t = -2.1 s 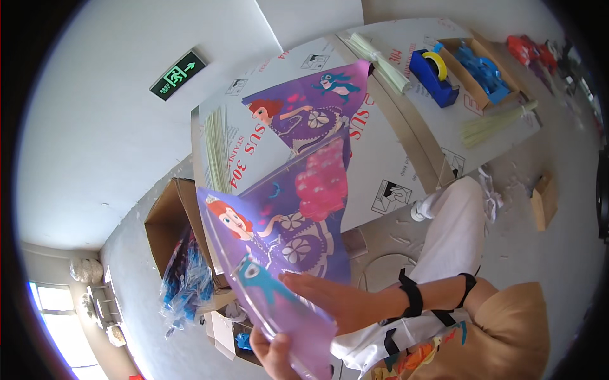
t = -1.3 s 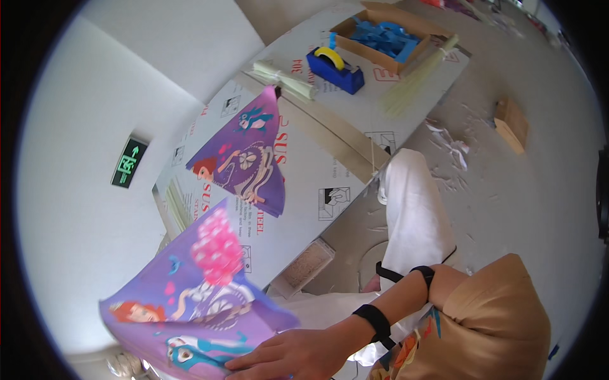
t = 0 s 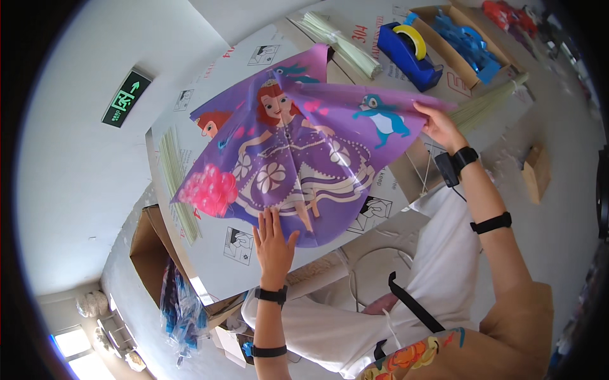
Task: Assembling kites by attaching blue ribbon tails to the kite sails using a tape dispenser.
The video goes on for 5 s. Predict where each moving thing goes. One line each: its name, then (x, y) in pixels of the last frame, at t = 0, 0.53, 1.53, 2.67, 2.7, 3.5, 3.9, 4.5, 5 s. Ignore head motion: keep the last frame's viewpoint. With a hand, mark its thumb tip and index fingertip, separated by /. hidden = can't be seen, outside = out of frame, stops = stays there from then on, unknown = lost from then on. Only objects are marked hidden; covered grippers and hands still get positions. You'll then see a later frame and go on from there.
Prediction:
purple princess kite: (290, 157) (292, 171) (282, 180) stops
blue ribbon tail: hidden hidden (479, 88) (379, 322) (378, 322) (392, 325) (391, 329) (397, 323) (388, 302)
left hand: (294, 231)/(273, 210) (300, 239)/(279, 225) (386, 235)/(372, 211) (378, 333)/(371, 335) (377, 333)/(370, 334) (383, 334)/(379, 328) (379, 335)/(379, 335) (390, 329)/(385, 329) (371, 304)/(374, 301)
right hand: (419, 101)/(413, 100) (414, 106)/(425, 99) (476, 127)/(479, 122) (390, 323)/(387, 312) (391, 321)/(389, 311) (396, 332)/(399, 324) (395, 343)/(400, 333) (402, 321)/(402, 318) (397, 297)/(403, 294)

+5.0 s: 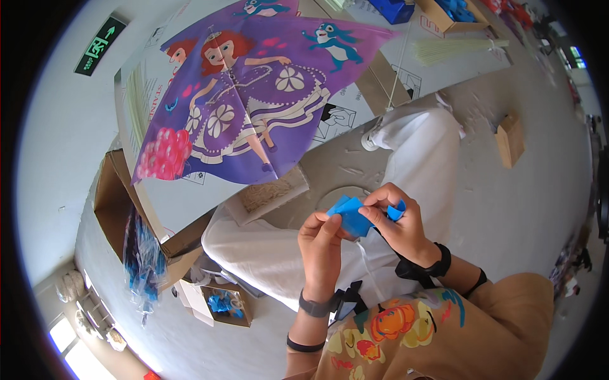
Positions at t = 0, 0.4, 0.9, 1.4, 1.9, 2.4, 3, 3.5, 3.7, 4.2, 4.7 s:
blue ribbon tail: (352, 215) (391, 159) (340, 171) (313, 155) (312, 155) (309, 155) (309, 155) (308, 152) (307, 153) (305, 152) (362, 153)
left hand: (332, 217)/(335, 214) (276, 187)/(265, 165) (292, 149)/(293, 130) (287, 150)/(290, 135) (299, 150)/(293, 133) (301, 156)/(298, 138) (299, 154)/(296, 138) (298, 153)/(295, 138) (298, 153)/(294, 138) (286, 149)/(281, 131) (404, 21)/(405, 21)
right hand: (362, 208)/(369, 205) (402, 141)/(407, 140) (334, 161)/(337, 158) (311, 146)/(322, 142) (315, 158)/(312, 144) (316, 162)/(310, 144) stops

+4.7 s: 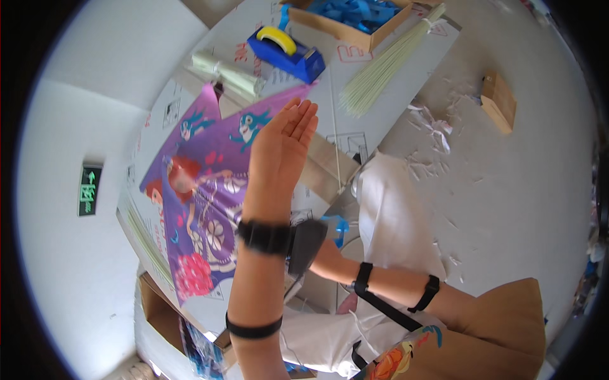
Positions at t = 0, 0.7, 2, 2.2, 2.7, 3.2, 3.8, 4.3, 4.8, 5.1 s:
blue ribbon tail: (336, 228) (313, 254) (319, 253) (324, 247) (284, 251) (286, 253) stops
left hand: (290, 109)/(297, 99) (281, 60)/(279, 65) (338, 86)/(334, 86) (335, 163)/(331, 151) (244, 266)/(244, 247) (266, 250)/(272, 233) (266, 248)/(271, 233) (264, 246)/(270, 231) (265, 247)/(273, 230) (270, 243)/(275, 231)
right hand: (302, 254)/(285, 241) (289, 269)/(275, 252) (294, 270)/(281, 259) (296, 266)/(282, 254) (299, 256)/(282, 244) (306, 256)/(283, 245) stops

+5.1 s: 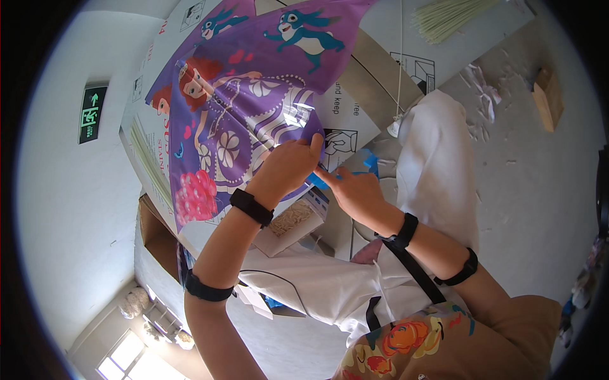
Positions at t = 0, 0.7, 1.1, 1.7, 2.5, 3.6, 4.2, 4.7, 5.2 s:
blue ribbon tail: (319, 180) (316, 178) (325, 175) (346, 221) (331, 267) (339, 276) (336, 280) (340, 276) (343, 266)
left hand: (299, 161)/(310, 147) (288, 146)/(286, 133) (311, 194)/(309, 163) (326, 183)/(312, 156) (332, 290)/(325, 286) (338, 306)/(331, 294) (332, 311)/(345, 306) (338, 301)/(345, 299) (343, 299)/(349, 299)
right hand: (337, 188)/(316, 167) (337, 182)/(312, 165) (339, 183)/(323, 164) (367, 237)/(362, 217) (338, 309)/(328, 283) (351, 303)/(352, 294) (359, 313)/(349, 319) (357, 310)/(354, 312) (361, 307)/(356, 308)

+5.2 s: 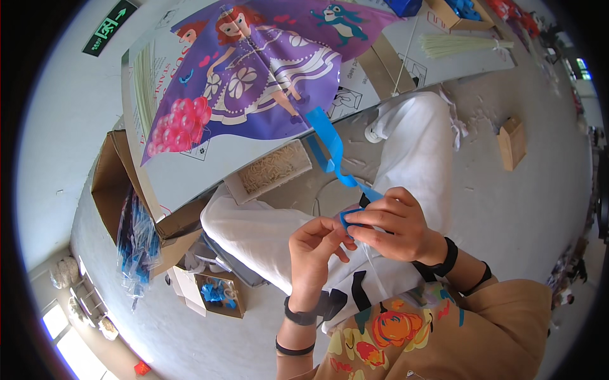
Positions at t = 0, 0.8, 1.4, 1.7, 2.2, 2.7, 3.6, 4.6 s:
blue ribbon tail: (348, 181) (326, 173) (305, 148) stops
left hand: (339, 228)/(344, 230) (322, 209)/(324, 211) (288, 161)/(285, 146) (290, 163)/(296, 138) (286, 170)/(297, 136) (284, 169)/(296, 137) stops
right hand: (360, 236)/(359, 231) (353, 208)/(334, 183) (309, 145)/(312, 138) (305, 139)/(314, 134) (310, 149)/(305, 133) (310, 149)/(303, 130) (311, 149)/(303, 130) (315, 150)/(303, 135)

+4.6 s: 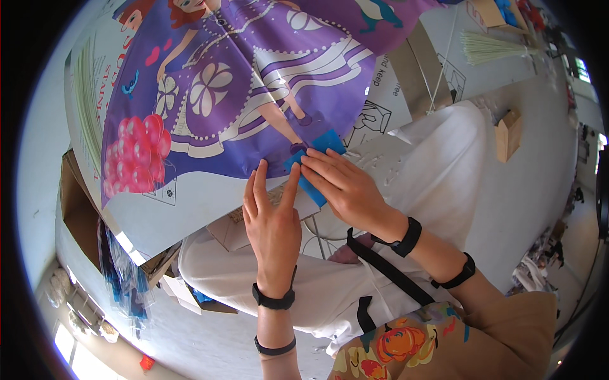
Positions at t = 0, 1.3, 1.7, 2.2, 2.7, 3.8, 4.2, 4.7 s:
blue ribbon tail: (308, 182) hidden (310, 185) (312, 186) (310, 187) (340, 148) (332, 144) (337, 150)

